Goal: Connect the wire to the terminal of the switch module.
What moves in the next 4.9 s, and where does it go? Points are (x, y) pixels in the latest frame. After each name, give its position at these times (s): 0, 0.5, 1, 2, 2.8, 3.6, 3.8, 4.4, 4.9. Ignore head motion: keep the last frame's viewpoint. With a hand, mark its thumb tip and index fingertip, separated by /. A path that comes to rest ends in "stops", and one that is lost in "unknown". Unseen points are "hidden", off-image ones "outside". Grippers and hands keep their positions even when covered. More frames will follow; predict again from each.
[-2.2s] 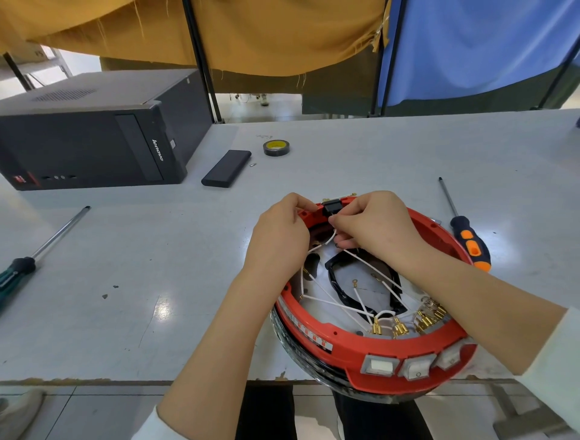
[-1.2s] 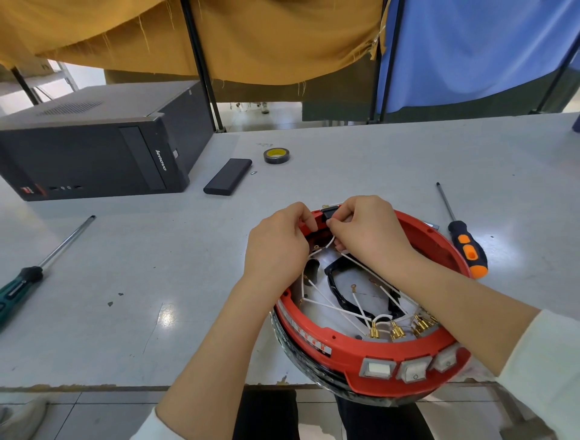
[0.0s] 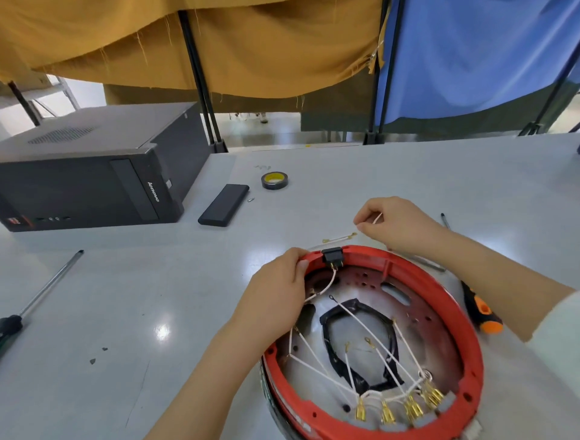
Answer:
short white wire with brass terminals: (332, 240) (317, 238) (339, 203) (332, 240) (316, 237) (333, 243) (331, 241) (318, 236) (326, 239)
white wire with brass terminals: (377, 218) (367, 206) (356, 191) (374, 306) (369, 305) (376, 304) (377, 305) (389, 307) (344, 267)
left hand: (304, 255)/(312, 254) (302, 255)/(315, 251) (301, 233)/(309, 217) (344, 247)/(353, 248) (321, 244)/(329, 237) (338, 255)/(345, 259) (336, 252)/(341, 256) (315, 234)/(320, 239) (317, 237)/(321, 241)
right hand: (359, 222)/(353, 223) (342, 238)/(334, 238) (338, 202)/(332, 203) (344, 262)/(338, 264) (341, 263)/(334, 249) (341, 260)/(339, 269) (340, 261)/(340, 267) (364, 274)/(364, 281) (348, 278)/(352, 277)

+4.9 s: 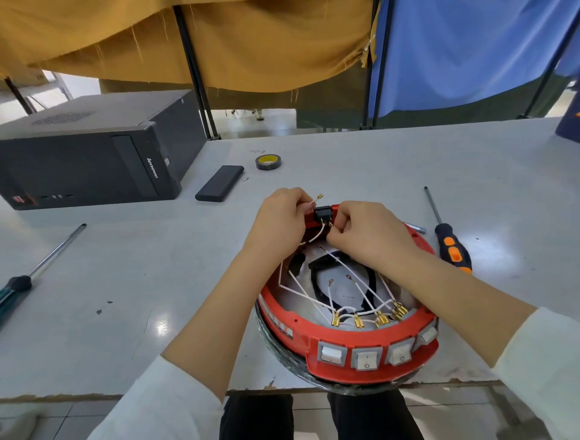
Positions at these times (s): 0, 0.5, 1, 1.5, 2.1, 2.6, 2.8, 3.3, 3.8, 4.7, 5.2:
short white wire with brass terminals: (314, 201) (313, 202) (312, 202) (312, 202) (313, 203) (311, 203) (312, 204) (311, 201) (311, 203) (325, 189) (349, 188)
white wire with brass terminals: (330, 226) (328, 227) (328, 225) (329, 227) (346, 261) (341, 265) (339, 264) (327, 223) (329, 230) (334, 247) (334, 247)
left hand: (305, 199)/(309, 204) (303, 199)/(309, 203) (303, 199)/(308, 203) (301, 198)/(308, 202) (300, 198)/(307, 202) (298, 200)/(304, 205) (300, 200)/(305, 203) (297, 197)/(303, 200) (298, 199)/(304, 202) (313, 189)/(321, 189) (324, 196)/(331, 197)
right hand: (334, 235)/(338, 234) (331, 235)/(336, 235) (331, 231)/(333, 232) (330, 232)/(331, 234) (332, 229)/(328, 239) (332, 227)/(331, 235) (335, 228)/(331, 234) (329, 226)/(335, 233) (326, 221)/(331, 229) (326, 190)/(327, 179) (331, 186)/(333, 186)

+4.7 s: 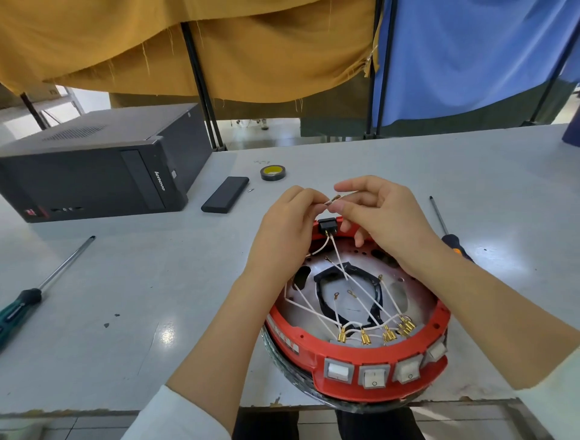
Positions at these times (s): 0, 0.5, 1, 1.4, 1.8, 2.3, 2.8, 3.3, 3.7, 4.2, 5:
round red electric cooker base: (356, 318) (356, 318) (356, 318) (356, 313) (356, 318) (358, 320) (358, 319) (358, 317) (358, 317) (359, 318) (312, 288)
short white wire with brass terminals: (330, 201) (353, 202) (343, 213) (346, 237) (338, 233) (336, 233) hidden hidden hidden hidden (285, 243)
left hand: (318, 202)/(326, 202) (329, 209)/(336, 210) (343, 219)/(345, 222) (313, 220)/(317, 202) (306, 225)/(317, 214) (307, 223)/(318, 215) (307, 224)/(316, 217) (307, 227)/(317, 217) (305, 229)/(316, 216) (304, 227)/(318, 215) (244, 240)/(247, 255)
right hand: (330, 203)/(332, 192) (335, 200)/(337, 200) (337, 196)/(335, 192) (346, 230)/(344, 242) (345, 235)/(338, 247) (340, 233)/(337, 238) (334, 227)/(340, 233) (339, 236)/(343, 249) (337, 234)/(344, 238) (336, 230)/(341, 233) (368, 245)/(382, 268)

